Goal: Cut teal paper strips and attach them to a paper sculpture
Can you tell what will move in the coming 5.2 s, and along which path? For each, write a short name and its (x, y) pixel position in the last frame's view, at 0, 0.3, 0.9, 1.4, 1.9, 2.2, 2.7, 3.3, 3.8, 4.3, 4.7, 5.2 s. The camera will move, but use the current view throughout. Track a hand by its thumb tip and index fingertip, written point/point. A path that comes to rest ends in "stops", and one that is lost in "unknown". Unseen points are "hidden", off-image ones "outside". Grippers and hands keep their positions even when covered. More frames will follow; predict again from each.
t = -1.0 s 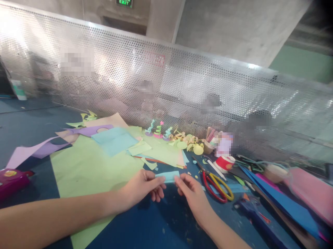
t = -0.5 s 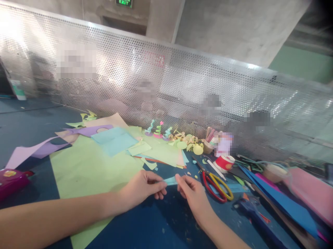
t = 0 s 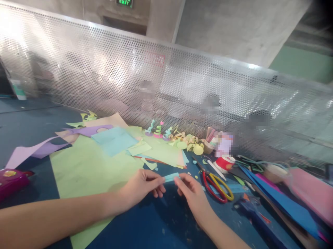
teal paper strip: (169, 178) (170, 178) (170, 185) (167, 195) (165, 188) (163, 175) (164, 175) (165, 176) (165, 175) (164, 177) stops
left hand: (166, 179)/(165, 192) (167, 181)/(166, 192) (168, 186)/(168, 193) (172, 189)/(174, 198) (169, 178)/(169, 184) (164, 168)/(164, 171) (165, 170)/(164, 174) (165, 172)/(164, 177) (166, 172)/(165, 178) (165, 174)/(162, 181) (165, 175)/(164, 184) (166, 177)/(165, 169)
right hand: (175, 177)/(175, 184) (176, 176)/(177, 186) (175, 177)/(174, 185) (177, 176)/(177, 186) (177, 176)/(168, 181) (164, 193)/(166, 186) (165, 189)/(167, 188) (165, 189)/(167, 192) (166, 186)/(166, 193) (165, 190)/(167, 194) (167, 189)/(170, 194) (173, 187)/(167, 184)

